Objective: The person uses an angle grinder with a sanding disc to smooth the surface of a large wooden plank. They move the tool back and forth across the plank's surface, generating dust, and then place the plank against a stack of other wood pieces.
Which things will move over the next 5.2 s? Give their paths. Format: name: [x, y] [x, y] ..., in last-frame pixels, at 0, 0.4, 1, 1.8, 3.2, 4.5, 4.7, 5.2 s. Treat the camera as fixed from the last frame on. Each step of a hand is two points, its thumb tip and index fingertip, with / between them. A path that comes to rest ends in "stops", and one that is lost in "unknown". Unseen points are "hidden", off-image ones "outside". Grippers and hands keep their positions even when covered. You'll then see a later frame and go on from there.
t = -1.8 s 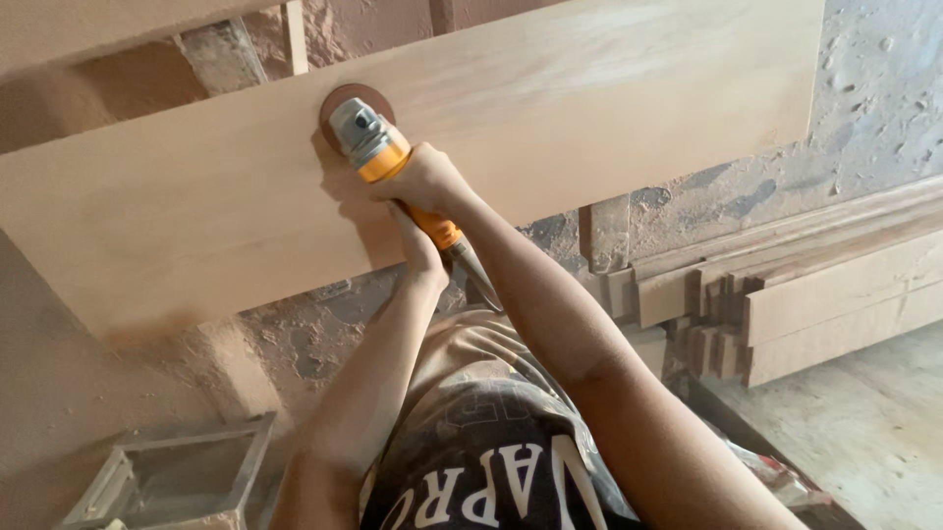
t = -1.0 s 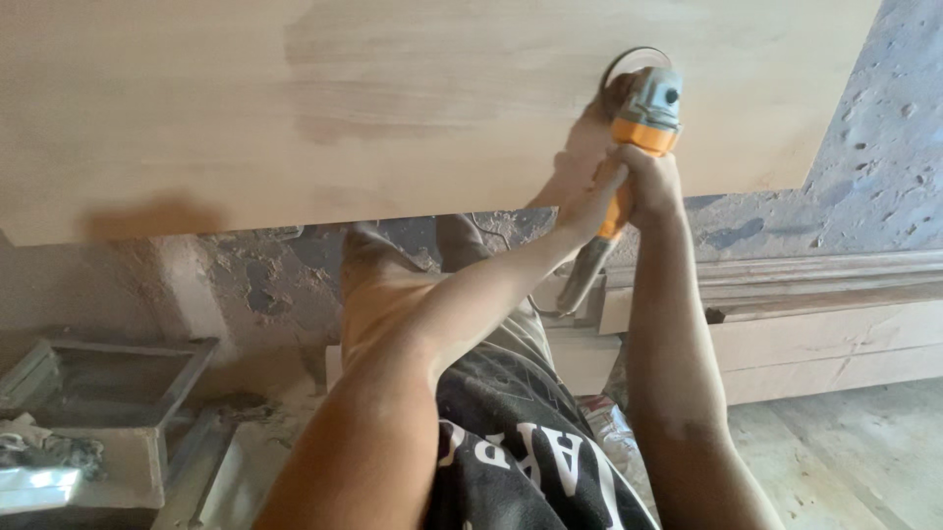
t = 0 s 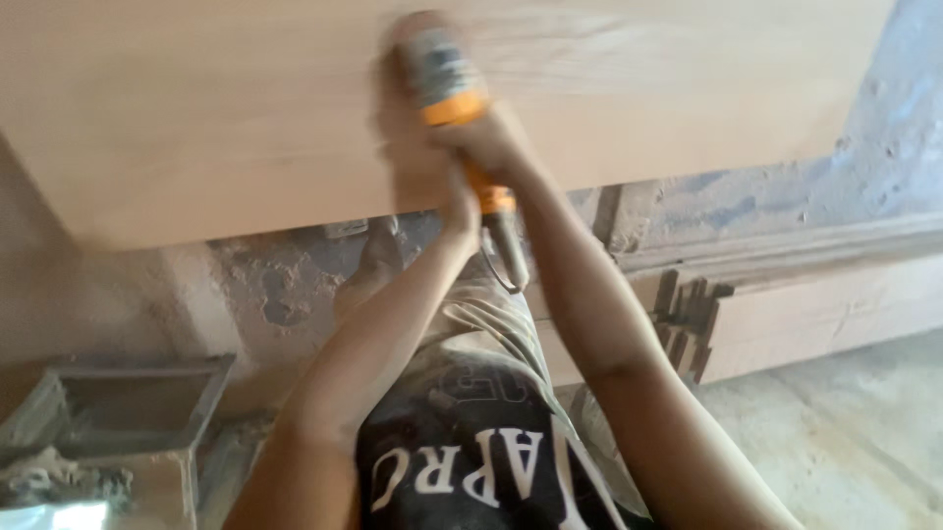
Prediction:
orange angle grinder with sanding disc: [460, 124] [514, 142] [657, 151] [657, 145] [689, 171] [622, 148] [583, 167] [683, 191]
left hand: [448, 153]/[471, 152] [495, 173]/[502, 169] [639, 168]/[630, 183] [635, 160]/[625, 162] [666, 184]/[659, 209] [596, 166]/[585, 171] [586, 187]/[585, 202] [662, 205]/[650, 234]
right hand: [437, 143]/[448, 130] [499, 160]/[508, 147] [650, 155]/[646, 145] [655, 147]/[655, 136] [688, 171]/[686, 161] [618, 154]/[620, 142] [588, 183]/[594, 174] [676, 192]/[680, 180]

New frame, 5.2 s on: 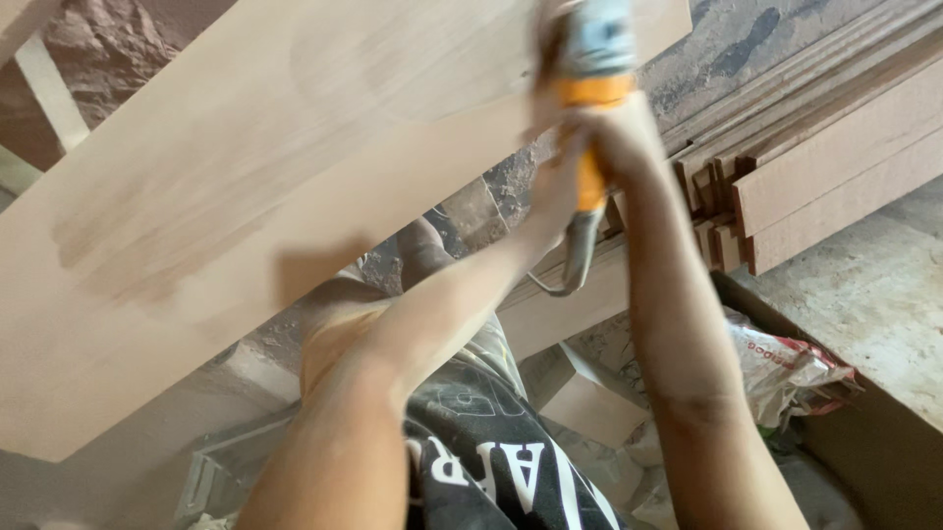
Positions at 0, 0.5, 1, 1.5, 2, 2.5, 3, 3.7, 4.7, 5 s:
orange angle grinder with sanding disc: [594, 109] [637, 99] [682, 34] [638, 105] [555, 156] [560, 148] [384, 163] [350, 195] [361, 182] [269, 217]
left hand: [583, 133]/[596, 163] [616, 129]/[629, 160] [671, 52]/[655, 86] [617, 147]/[630, 170] [561, 179]/[577, 191] [551, 174]/[572, 183] [380, 195]/[421, 184] [355, 218]/[396, 197] [371, 203]/[425, 210] [279, 238]/[342, 237]
right hand: [566, 127]/[572, 106] [612, 107]/[615, 91] [670, 31]/[667, 13] [613, 118]/[615, 91] [539, 177]/[543, 159] [531, 168]/[530, 150] [355, 201]/[365, 183] [312, 240]/[329, 214] [323, 216]/[325, 199] [237, 255]/[242, 232]

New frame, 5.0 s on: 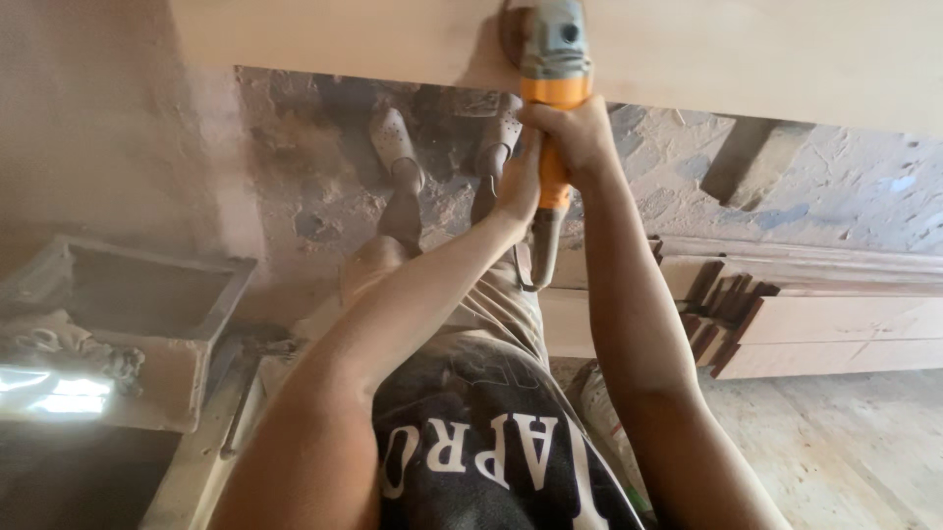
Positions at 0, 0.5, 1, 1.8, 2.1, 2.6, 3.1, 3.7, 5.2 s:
orange angle grinder with sanding disc: [554, 106] [414, 109] [565, 168] [678, 145] [642, 131] [560, 106] [618, 111] [619, 81] [607, 54]
left hand: [532, 127]/[562, 163] [416, 144]/[453, 146] [540, 182]/[566, 191] [655, 167]/[636, 200] [618, 155]/[613, 195] [533, 127]/[558, 173] [595, 133]/[611, 173] [598, 110]/[603, 142] [580, 74]/[592, 98]
right hand: [525, 116]/[532, 101] [389, 133]/[416, 114] [542, 182]/[550, 167] [660, 143]/[657, 134] [619, 131]/[619, 121] [527, 116]/[536, 105] [599, 119]/[601, 113] [592, 83]/[593, 72] [581, 57]/[587, 53]

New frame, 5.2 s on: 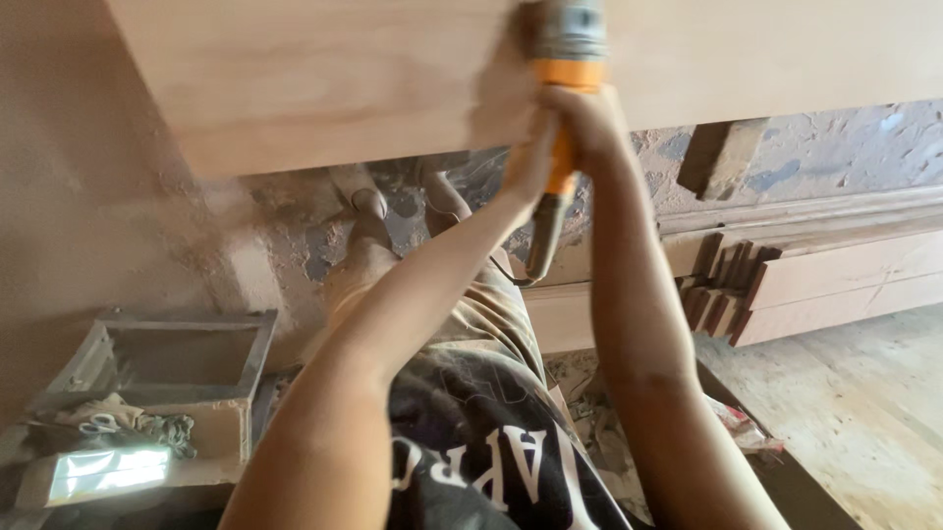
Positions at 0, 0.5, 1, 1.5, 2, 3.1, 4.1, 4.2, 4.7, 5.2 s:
orange angle grinder with sanding disc: [567, 90] [627, 87] [482, 77] [411, 134] [584, 123] [597, 51] [358, 47] [378, 57] [505, 54] [632, 44]
left hand: [544, 111]/[560, 127] [606, 113]/[605, 148] [467, 109]/[504, 139] [413, 163]/[446, 158] [562, 148]/[567, 176] [577, 81]/[604, 107] [347, 82]/[412, 85] [367, 85]/[429, 92] [498, 77]/[536, 106] [610, 47]/[625, 84]
right hand: [543, 100]/[548, 92] [609, 91]/[605, 84] [456, 88]/[461, 85] [393, 157]/[408, 136] [563, 123]/[565, 112] [578, 62]/[577, 51] [335, 80]/[348, 69] [354, 83]/[365, 72] [477, 68]/[483, 60] [608, 48]/[604, 44]

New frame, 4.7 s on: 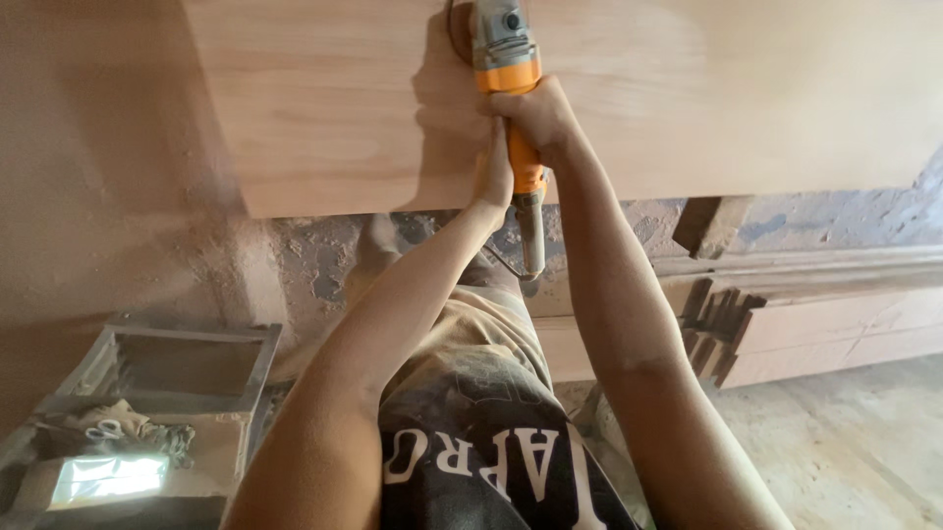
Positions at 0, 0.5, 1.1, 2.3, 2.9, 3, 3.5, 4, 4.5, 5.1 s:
orange angle grinder with sanding disc: [511, 93] [632, 89] [644, 80] [429, 145] [462, 170] [468, 172] [426, 191] [586, 239] [625, 277] [633, 315]
left hand: [504, 114]/[538, 142] [611, 91]/[624, 125] [625, 62]/[643, 94] [422, 170]/[468, 168] [453, 195]/[491, 208] [456, 196]/[490, 207] [420, 213]/[449, 226] [528, 278]/[516, 301] [564, 326]/[551, 309] [558, 317]/[548, 306]
right hand: [484, 106]/[490, 98] [610, 93]/[606, 89] [625, 84]/[624, 75] [410, 164]/[415, 156] [441, 189]/[443, 181] [445, 187]/[444, 178] [401, 217]/[410, 199] [576, 240]/[576, 228] [624, 272]/[625, 262] [649, 307]/[652, 303]

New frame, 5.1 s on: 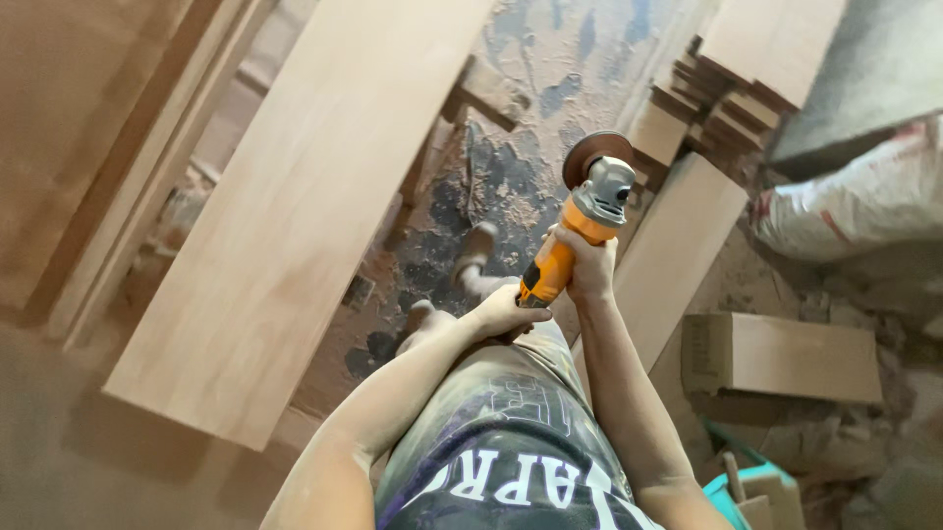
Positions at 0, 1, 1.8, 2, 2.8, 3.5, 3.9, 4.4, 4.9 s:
orange angle grinder with sanding disc: [581, 233] [592, 136] [604, 152] [618, 147] [566, 113] [514, 88] [542, 30] [526, 51] [543, 60]
left hand: [548, 319]/[538, 315] [530, 212]/[525, 217] [519, 232]/[507, 231] [525, 220]/[514, 212] [523, 192]/[506, 190] [499, 155]/[497, 160] [522, 96]/[516, 102] [514, 111]/[497, 109] [516, 127]/[493, 121]
right hand: [560, 234]/[564, 218] [597, 110]/[582, 102] [619, 139]/[595, 121] [638, 123]/[620, 103] [576, 94]/[566, 96] [546, 237]/[532, 243] [486, 245]/[481, 249] [509, 248]/[499, 255] [511, 219]/[506, 221]

